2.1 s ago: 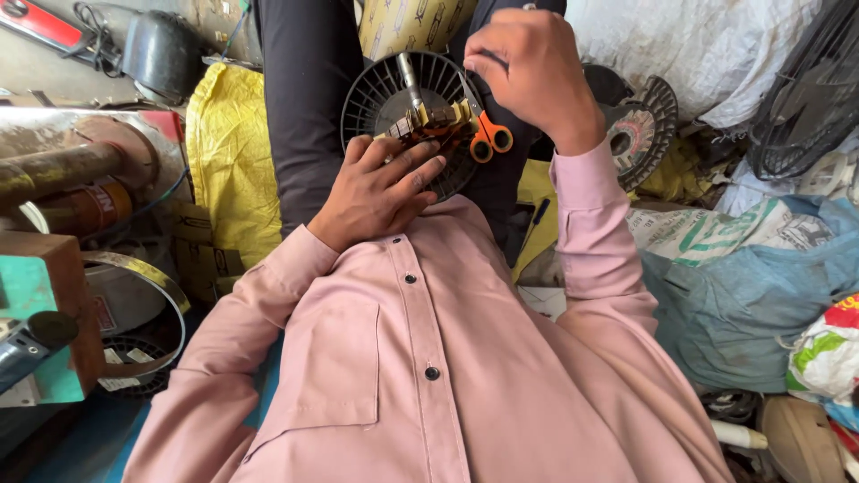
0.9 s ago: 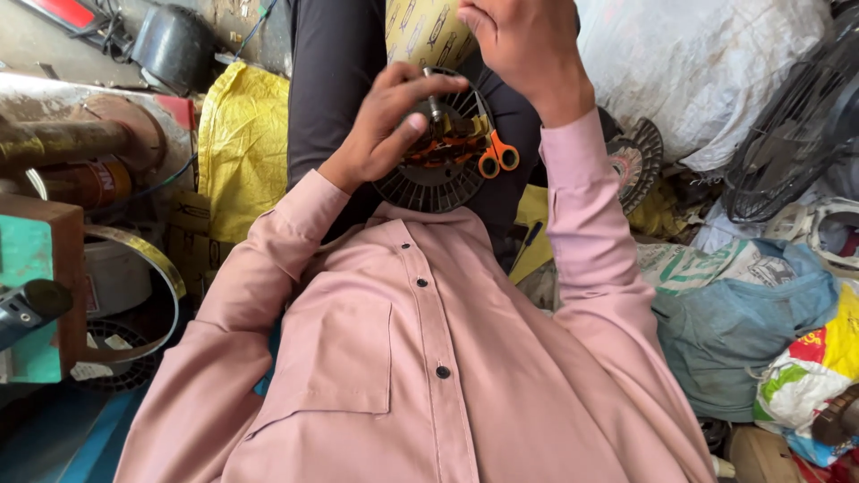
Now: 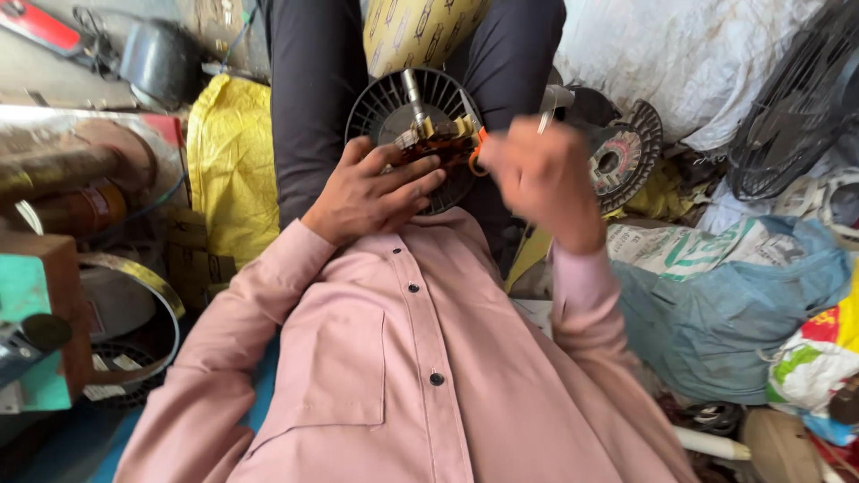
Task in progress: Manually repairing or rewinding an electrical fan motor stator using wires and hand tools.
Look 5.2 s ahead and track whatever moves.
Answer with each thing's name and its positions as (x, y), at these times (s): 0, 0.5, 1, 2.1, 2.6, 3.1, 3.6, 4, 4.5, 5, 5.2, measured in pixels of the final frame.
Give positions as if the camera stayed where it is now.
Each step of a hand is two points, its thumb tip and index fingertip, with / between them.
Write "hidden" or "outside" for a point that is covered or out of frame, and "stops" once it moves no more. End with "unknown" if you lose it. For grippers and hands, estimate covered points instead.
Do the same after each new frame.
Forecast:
fan motor stator with copper windings and steel shaft: (434, 141) (434, 143) (423, 142) (430, 144) (427, 144) (431, 135) (422, 144) (417, 146) (434, 136) (431, 146) (408, 147)
thin copper winding wire: (479, 156) (421, 47) (431, 166) (411, 47) (436, 183) (451, 95) (409, 95) (431, 184) (467, 97) (417, 57) (411, 119)
left hand: (424, 198)/(441, 174) (421, 124)/(434, 66) (377, 123)/(390, 96) (408, 115)/(426, 77) (389, 147)/(391, 107) (428, 194)/(439, 165) (394, 134)/(402, 90) (339, 96)/(374, 95) (428, 198)/(439, 164) (405, 137)/(420, 84) (392, 150)/(402, 96)
right hand: (486, 143)/(500, 162) (417, 41)/(428, 42) (430, 172)/(433, 172) (408, 44)/(417, 43) (439, 187)/(442, 189) (452, 86)/(461, 90) (408, 85)/(424, 93) (434, 189)/(440, 187) (464, 90)/(474, 98) (416, 49)/(425, 53) (408, 115)/(434, 130)

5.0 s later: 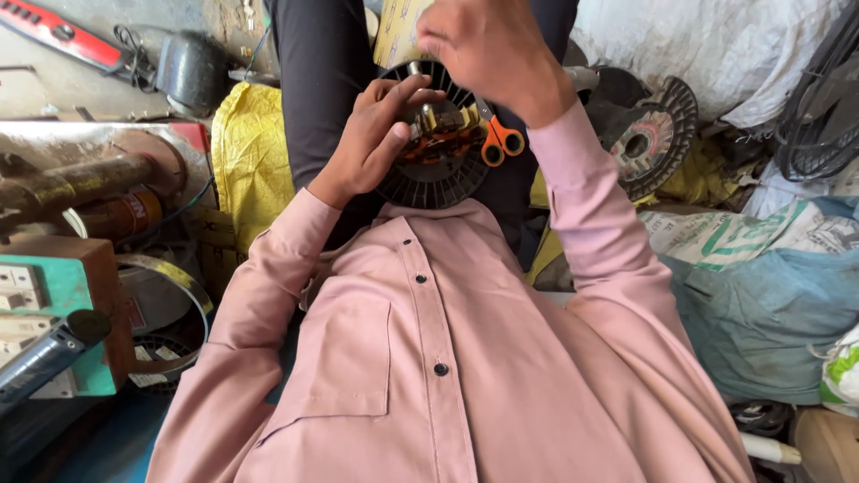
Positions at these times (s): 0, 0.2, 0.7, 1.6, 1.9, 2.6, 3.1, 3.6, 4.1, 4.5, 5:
fan motor stator with copper windings and steel shaft: (438, 136) (415, 138) (438, 133) (440, 125) (444, 127) (419, 134) (417, 136) (424, 132) (427, 131) (434, 129) (438, 127)
thin copper winding wire: (420, 44) (416, 109) (482, 161) (443, 72) (447, 77) (432, 125) (424, 104) (433, 155) (440, 157) (477, 135) (456, 77)
left hand: (409, 127)/(424, 73) (397, 142)/(407, 86) (443, 190)/(456, 163) (447, 154)/(464, 130) (440, 168)/(465, 146) (395, 122)/(405, 90) (381, 111)/(387, 66) (399, 125)/(410, 71) (386, 123)/(387, 79) (419, 189)/(444, 165) (422, 188)/(445, 164)
right hand: (419, 37)/(429, 39) (413, 105)/(441, 119) (490, 157)/(491, 166) (440, 70)/(449, 62) (445, 73)/(453, 66) (426, 127)/(444, 132) (422, 98)/(432, 95) (434, 154)/(439, 150) (440, 155)/(446, 153) (479, 134)/(484, 136) (452, 76)/(460, 72)

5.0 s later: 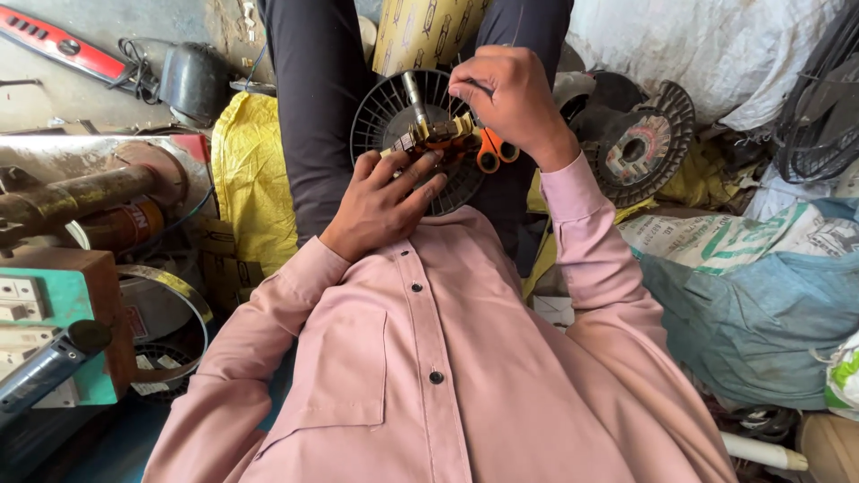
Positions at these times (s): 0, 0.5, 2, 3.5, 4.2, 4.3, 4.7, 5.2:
fan motor stator with copper windings and steel shaft: (434, 138) (432, 148) (429, 136) (415, 144) (430, 143) stops
thin copper winding wire: (451, 90) (423, 71) (455, 81) (424, 130) (441, 168) (438, 162) (443, 164) (465, 192)
left hand: (419, 198)/(441, 175) (399, 130)/(416, 76) (416, 200)/(442, 172) (399, 179)/(397, 162) (402, 176)/(416, 156) (404, 167)/(417, 136) (393, 162)/(399, 93) (421, 198)/(445, 178)
right hand: (447, 88)/(455, 84) (420, 71)/(432, 65) (450, 72)/(461, 75) (425, 125)/(432, 126) (440, 165)/(447, 161) (437, 160)/(444, 156) (444, 164)/(447, 160) (475, 184)/(476, 198)

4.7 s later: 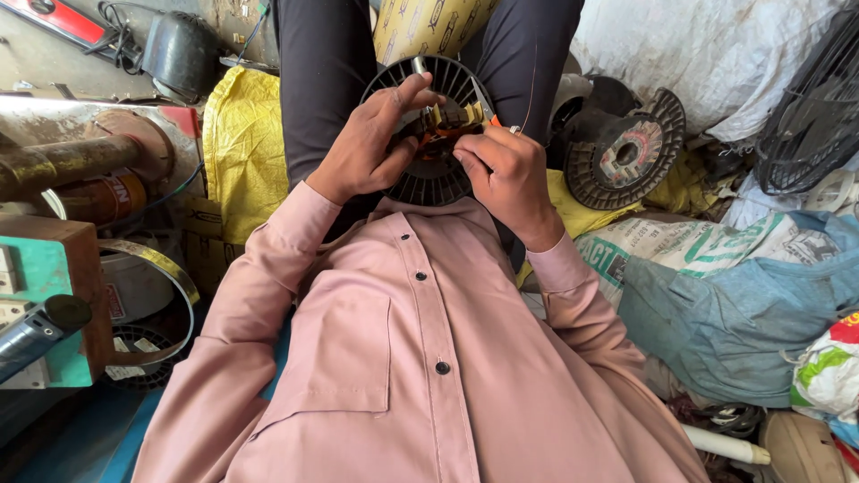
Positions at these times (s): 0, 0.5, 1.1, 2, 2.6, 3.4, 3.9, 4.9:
fan motor stator with copper windings and steel shaft: (442, 127) (445, 129) (447, 134) (444, 126) (438, 133) (430, 129) (425, 130) (421, 130)
thin copper winding wire: (456, 150) (476, 180) (435, 54) (494, 113) (427, 61) (432, 145) (437, 82) (441, 112)
left hand: (406, 145)/(420, 73) (429, 185)/(456, 165) (424, 129)/(449, 75) (435, 195)/(458, 163) (409, 122)/(429, 83) (390, 139)/(382, 110) (411, 142)/(396, 99) (424, 94)/(422, 49)
right hand: (457, 150)/(461, 146) (487, 173)/(487, 187) (436, 52)/(443, 55) (497, 112)/(505, 125) (423, 51)/(434, 58) (432, 145)/(436, 141) (430, 77)/(448, 77) (435, 103)/(448, 104)

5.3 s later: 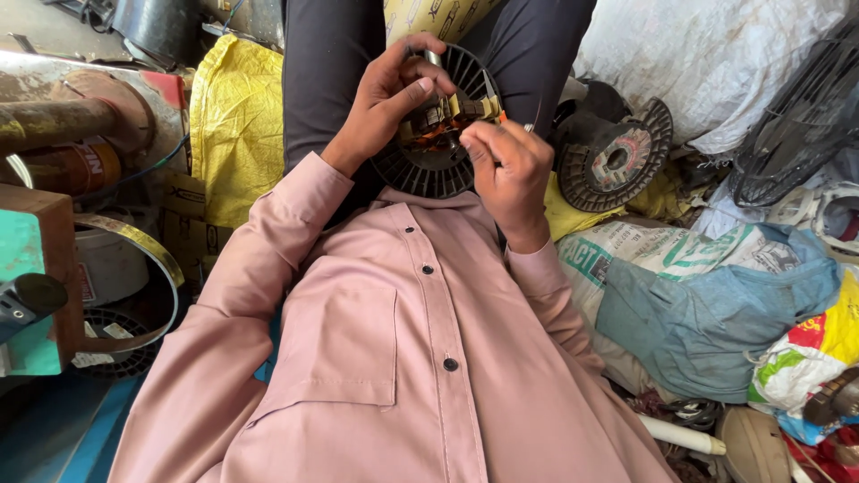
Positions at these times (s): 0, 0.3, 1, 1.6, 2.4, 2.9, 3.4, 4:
fan motor stator with copper windings and steel shaft: (447, 121) (456, 126) (474, 123) (444, 127) (454, 121) (450, 124) (446, 133) (450, 123)
thin copper winding wire: (463, 137) (462, 159) (472, 57) (457, 139) (463, 143) hidden hidden (458, 151)
left hand: (431, 83)/(440, 44) (430, 84)/(448, 66) (446, 149)/(459, 118) (415, 112)/(435, 70) (403, 122)/(393, 82) (414, 126)/(405, 82) (428, 102)/(439, 61) (416, 115)/(419, 69)
right hand: (461, 132)/(470, 128) (463, 159)/(466, 155) (471, 51)/(477, 53) (457, 142)/(463, 147) (464, 144)/(469, 140) unknown

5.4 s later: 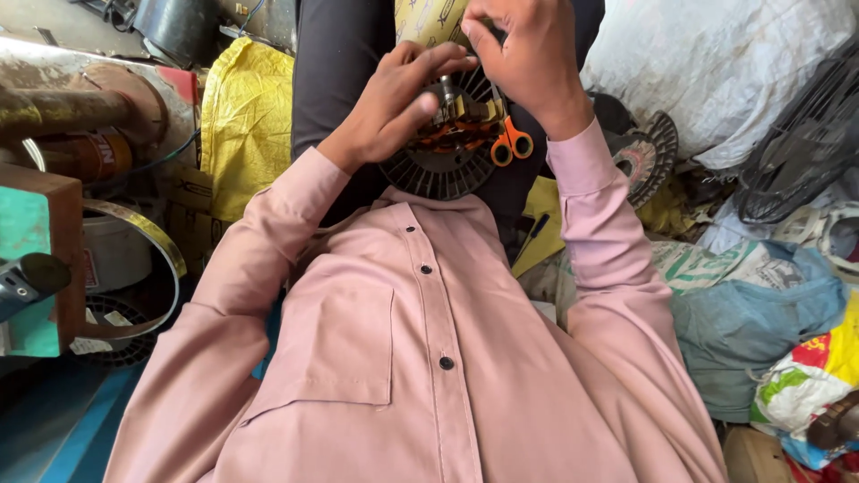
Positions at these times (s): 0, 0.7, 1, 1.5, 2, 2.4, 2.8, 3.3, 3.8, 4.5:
thin copper winding wire: (466, 24) (466, 178) (512, 88) (462, 12) (466, 170) (505, 63) (470, 10) (469, 154) (509, 131) (454, 31)
left hand: (432, 108)/(455, 47) (438, 160)/(453, 129) (451, 177)/(478, 155) (445, 102)/(465, 42) (415, 95)/(428, 79) (456, 176)/(476, 148) (456, 106)/(469, 48) (419, 85)/(442, 80) (448, 175)/(467, 154) (439, 105)/(457, 56)
right hand: (470, 25)/(479, 32) (473, 175)/(475, 178) (518, 82)/(524, 99) (465, 11)/(473, 14) (470, 170)/(476, 176) (509, 58)/(517, 72) (470, 19)/(474, 22) (471, 162)/(474, 156) (510, 130)/(530, 149) (455, 33)/(463, 38)

